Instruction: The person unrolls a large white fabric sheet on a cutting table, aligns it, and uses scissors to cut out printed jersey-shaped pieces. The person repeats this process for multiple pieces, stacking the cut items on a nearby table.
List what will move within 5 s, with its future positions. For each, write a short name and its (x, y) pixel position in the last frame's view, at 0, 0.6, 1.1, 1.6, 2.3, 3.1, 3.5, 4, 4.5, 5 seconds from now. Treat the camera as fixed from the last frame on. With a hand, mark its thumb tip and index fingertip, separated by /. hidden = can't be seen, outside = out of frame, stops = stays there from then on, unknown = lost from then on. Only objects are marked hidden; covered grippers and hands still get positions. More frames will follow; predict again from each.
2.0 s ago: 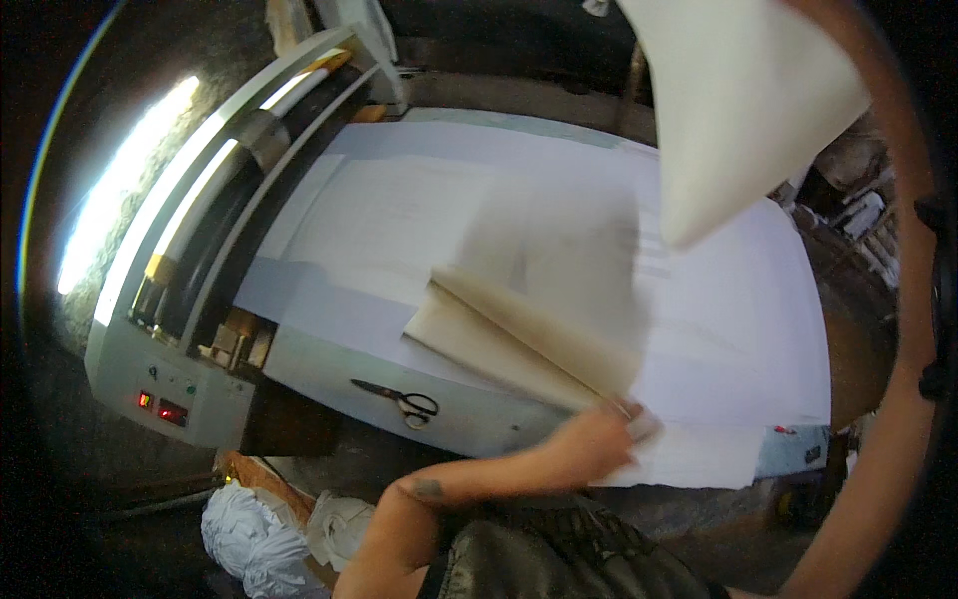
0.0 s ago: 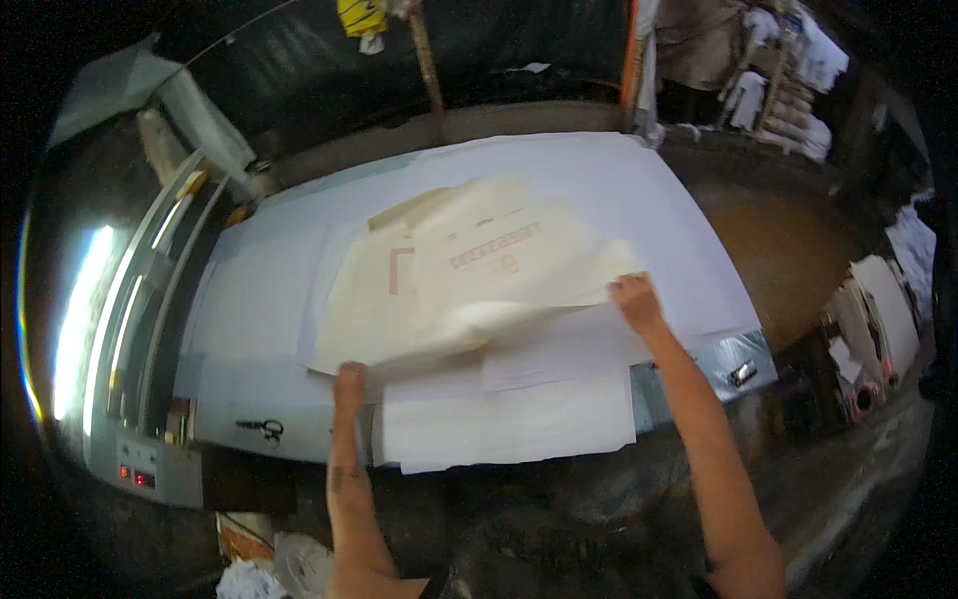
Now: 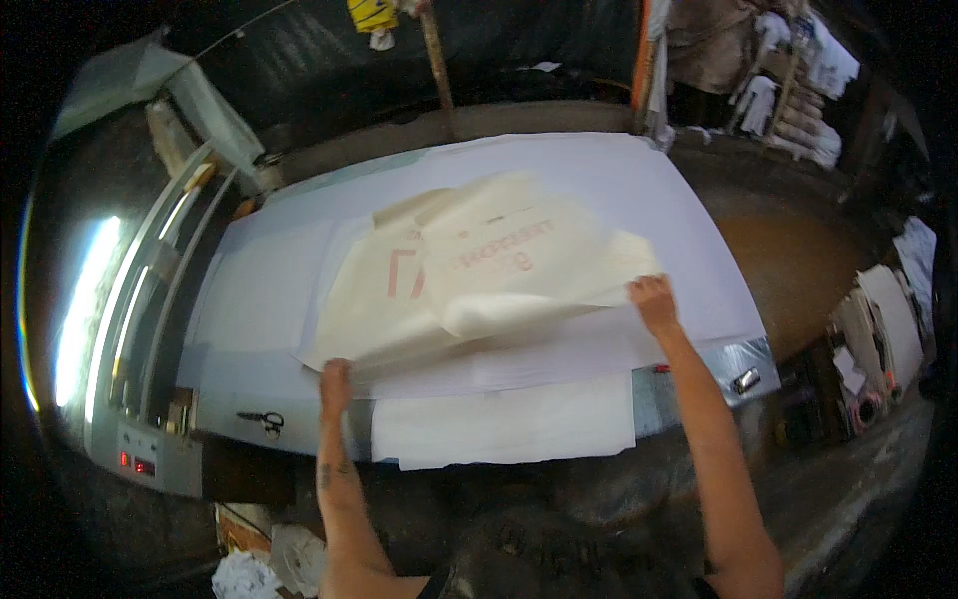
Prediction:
cream transfer paper with large number 17: (397, 282) (492, 248) (674, 232) (778, 230) (892, 274) (900, 313) (895, 323) (897, 337) stops
cream transfer paper with faded red lettering: (527, 252) (632, 250) (751, 224) (808, 251) (902, 268) (909, 302) (905, 305) (906, 319) stops
left hand: (346, 372)/(346, 365) (541, 267)/(549, 238) (725, 307)/(722, 299) (748, 334)/(741, 317) (898, 304)/(898, 285) (881, 300)/(877, 295) (873, 305)/(870, 303) (882, 318)/(878, 307) (879, 320)/(881, 315) (876, 323)/(879, 317)
right hand: (634, 293)/(633, 291) (683, 300)/(685, 291) (708, 291)/(703, 292) (850, 244)/(850, 242) (932, 252)/(930, 245) (892, 334)/(893, 322) (893, 366)/(897, 361) (891, 384)/(895, 379) (889, 372)/(895, 369) (885, 351)/(891, 361)

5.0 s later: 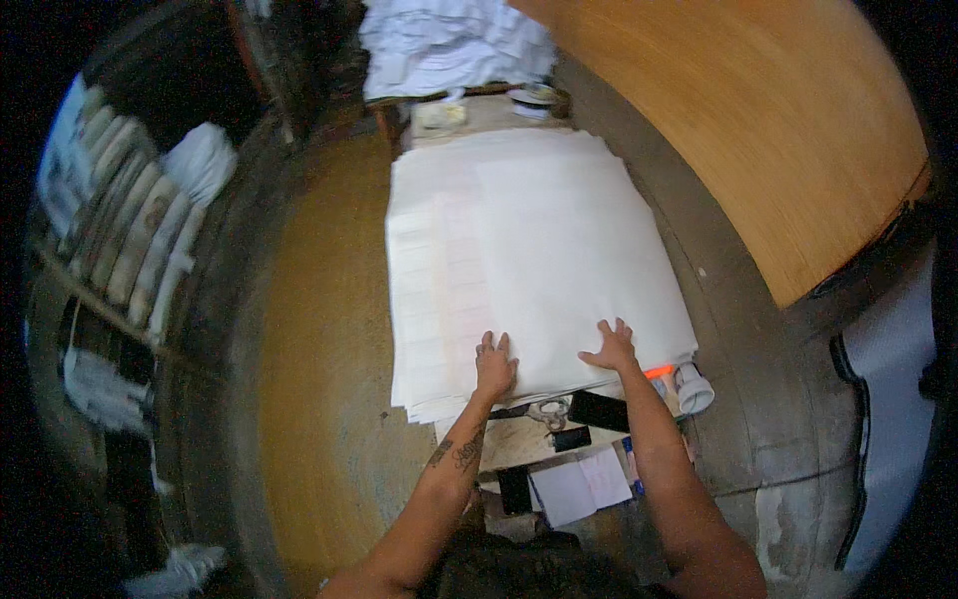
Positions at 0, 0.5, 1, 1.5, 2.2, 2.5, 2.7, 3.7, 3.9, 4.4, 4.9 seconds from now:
left hand: (514, 360)/(504, 336) (496, 556)/(486, 551) outside outside unknown
right hand: (581, 357)/(604, 322) (590, 309)/(604, 274) outside outside unknown

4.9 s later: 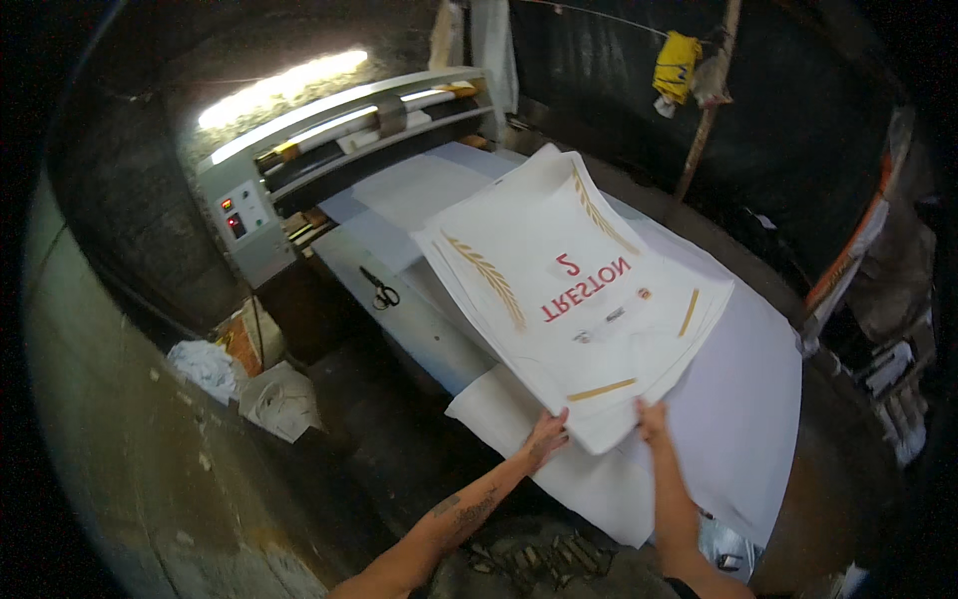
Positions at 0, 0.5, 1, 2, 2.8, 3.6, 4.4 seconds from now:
white TRESTON 2 jersey print sheets: (576, 285) (561, 312) (606, 309) (564, 249) (562, 277) (551, 272) (542, 255)
black scissors: (382, 289) (382, 289) (382, 289) (382, 289) (382, 289) (382, 289) (434, 324)
left hand: (566, 415)/(551, 406) (484, 401)/(472, 376) (519, 348)/(523, 312) (475, 279)/(469, 273) (451, 296)/(453, 276) (456, 286)/(461, 269) (432, 269)/(448, 282)
right hand: (637, 400)/(643, 394) (646, 415)/(649, 415) (636, 451)/(640, 458) (467, 308)/(468, 313) (584, 369)/(586, 372) (571, 378)/(573, 382) (431, 358)/(439, 359)

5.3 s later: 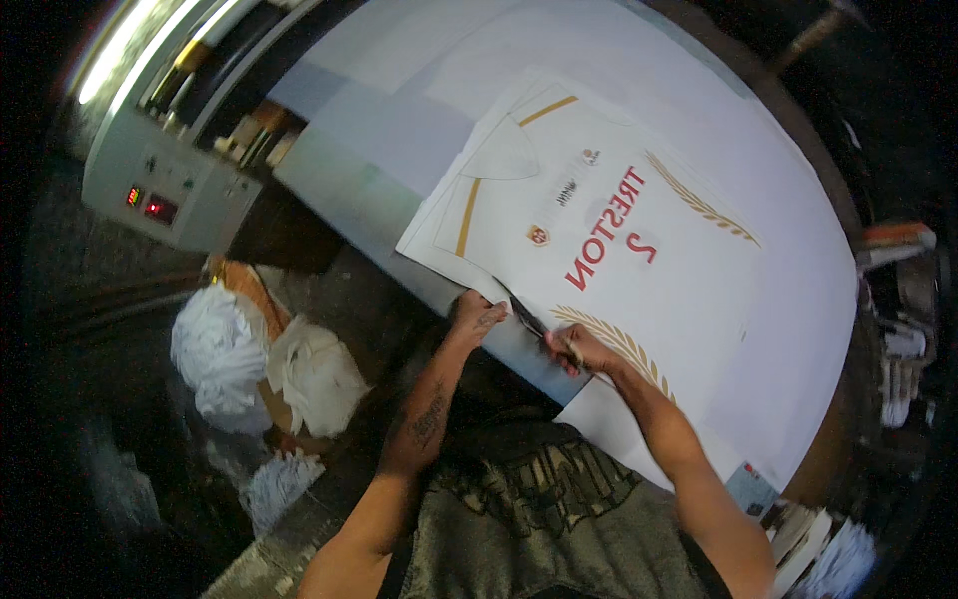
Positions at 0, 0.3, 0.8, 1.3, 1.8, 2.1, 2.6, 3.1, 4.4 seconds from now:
black scissors: (539, 326) (506, 261) (515, 280) (485, 313) (531, 388) (581, 326) (674, 295) (643, 300) (533, 363)
long white paper strip: hidden hidden (491, 324) (459, 322) (475, 334) hidden hidden hidden hidden
left hand: (506, 302)/(501, 295) (510, 316)/(505, 303) (518, 349)/(520, 341) (455, 290)/(454, 284) (457, 296)/(450, 285) (459, 295)/(446, 262) (455, 300)/(442, 259) (449, 293)/(438, 254) (466, 309)/(454, 281)
right hand: (543, 336)/(561, 358) (503, 284)/(534, 304) (509, 319)/(540, 320) (501, 375)/(530, 374) (524, 425)/(537, 437) (564, 401)/(562, 412) (635, 326)/(659, 322) (610, 335)/(637, 329) (517, 389)/(535, 386)

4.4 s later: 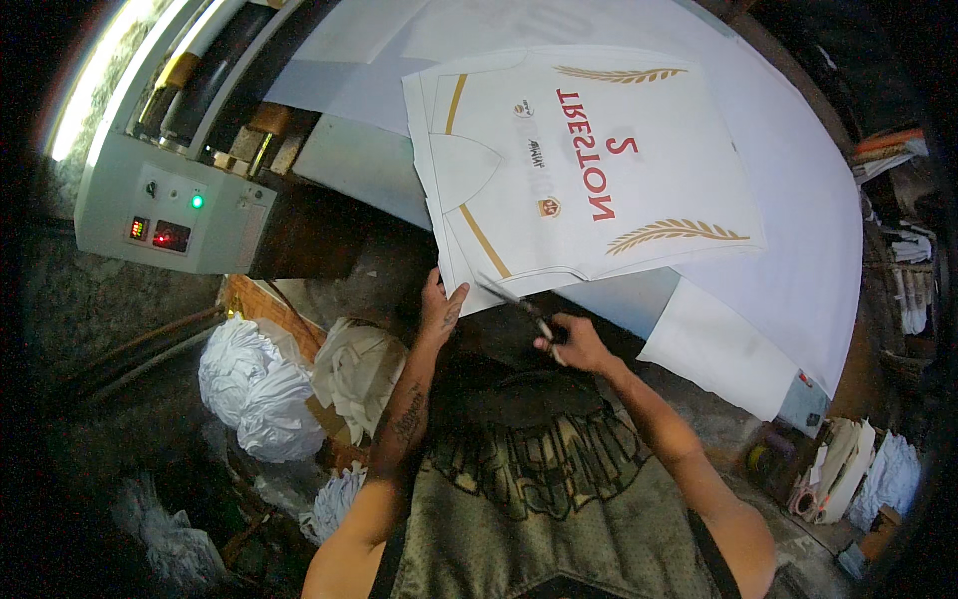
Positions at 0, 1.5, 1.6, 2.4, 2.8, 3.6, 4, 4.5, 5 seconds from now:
white TRESTON 2 jersey print sheets: (584, 165) (584, 169) (583, 167) (595, 156) (595, 156) (608, 153) (615, 158) stops
black scissors: (531, 314) (486, 306) (484, 298) (388, 85) (460, 180) (700, 162) (656, 181) (362, 166) (365, 59)
long white paper strip: hidden (459, 288) (458, 286) (416, 316) hidden hidden hidden hidden hidden
left hand: (468, 286)/(449, 264) (472, 307)/(455, 291) (472, 309)/(455, 293) (419, 379)/(408, 353) (362, 384)/(348, 379) (445, 161)/(441, 159) (464, 177)/(464, 169) (472, 188)/(469, 188) (472, 201)/(473, 202)
right hand: (539, 342)/(557, 333) (490, 315)/(504, 341) (486, 307)/(499, 334) (416, 126)/(422, 159) (543, 290)/(558, 295) (675, 274)/(681, 284) (692, 274)/(698, 282) (445, 260)/(420, 274) (500, 180)/(491, 215)

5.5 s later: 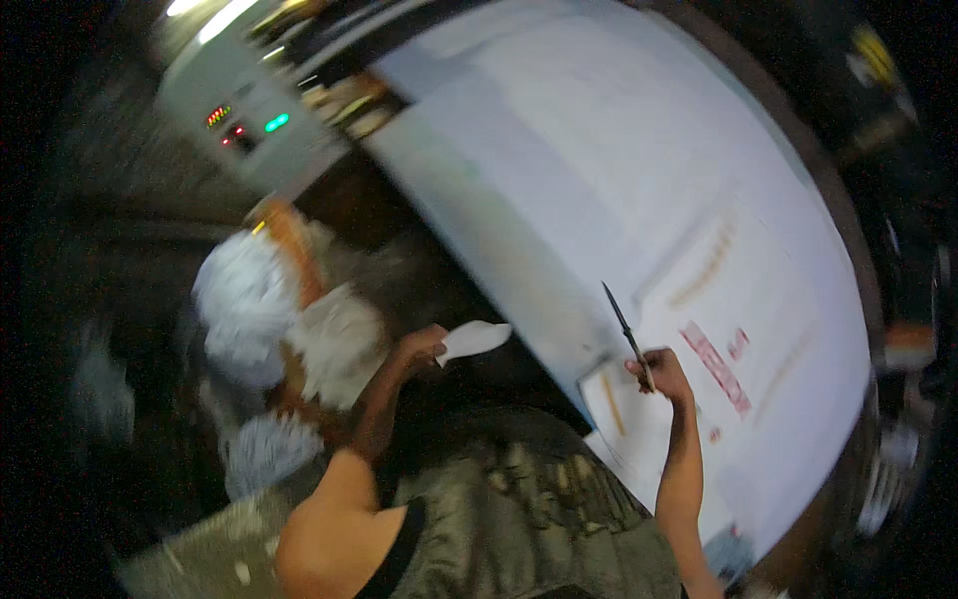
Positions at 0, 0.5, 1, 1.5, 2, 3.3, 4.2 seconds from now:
white TRESTON 2 jersey print sheets: (716, 367) (716, 367) (713, 317) (701, 306) (866, 158) (685, 205) (668, 184)
black scissors: (629, 337) (513, 237) (436, 159) stops
left hand: (444, 350)/(444, 347) (354, 305)/(339, 294) (578, 230)/(604, 211) (600, 288)/(630, 275) (768, 120)/(800, 149) (547, 176)/(547, 175) (534, 217)/(509, 187)
right hand: (626, 363)/(642, 376) (537, 277)/(547, 263) (649, 429)/(648, 434) (768, 438)/(771, 437) (872, 153)/(875, 123) (603, 317)/(607, 317) (718, 221)/(724, 222)

